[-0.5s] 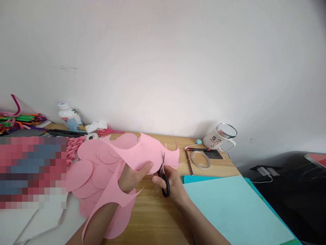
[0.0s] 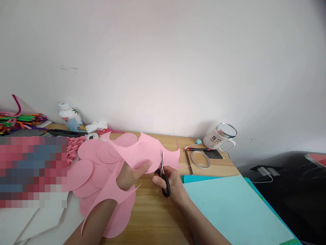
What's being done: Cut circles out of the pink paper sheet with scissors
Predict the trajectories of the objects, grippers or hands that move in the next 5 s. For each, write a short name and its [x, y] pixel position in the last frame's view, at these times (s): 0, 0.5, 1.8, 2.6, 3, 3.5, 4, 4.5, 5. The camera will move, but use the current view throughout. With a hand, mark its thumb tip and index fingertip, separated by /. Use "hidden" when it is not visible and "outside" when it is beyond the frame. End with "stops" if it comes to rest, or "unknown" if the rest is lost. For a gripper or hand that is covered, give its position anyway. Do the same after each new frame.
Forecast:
right hand: [151, 178]/[159, 179] [152, 177]/[156, 177] [152, 178]/[156, 179] [151, 179]/[155, 175] [150, 181]/[154, 171] [150, 180]/[154, 173] [151, 177]/[155, 173] [150, 180]/[154, 171] [150, 179]/[153, 174]

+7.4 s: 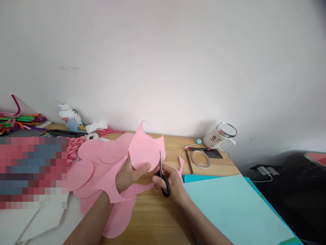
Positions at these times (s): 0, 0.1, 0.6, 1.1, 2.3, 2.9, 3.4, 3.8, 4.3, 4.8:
left hand: [152, 162]/[156, 157] [153, 161]/[156, 158] [155, 168]/[157, 160] [154, 167]/[158, 162] [153, 168]/[157, 165] [153, 168]/[156, 161] [154, 169]/[157, 162] [153, 167]/[157, 162] [152, 165]/[156, 161] [152, 162]/[155, 162]

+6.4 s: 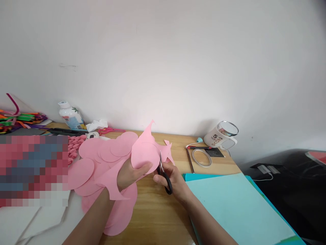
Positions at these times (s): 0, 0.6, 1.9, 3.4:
left hand: [153, 161]/[156, 154] [153, 161]/[156, 154] [154, 162]/[148, 170] [151, 158]/[153, 151]
right hand: [154, 181]/[159, 179] [154, 180]/[161, 181] [153, 177]/[155, 174] [153, 175]/[154, 175]

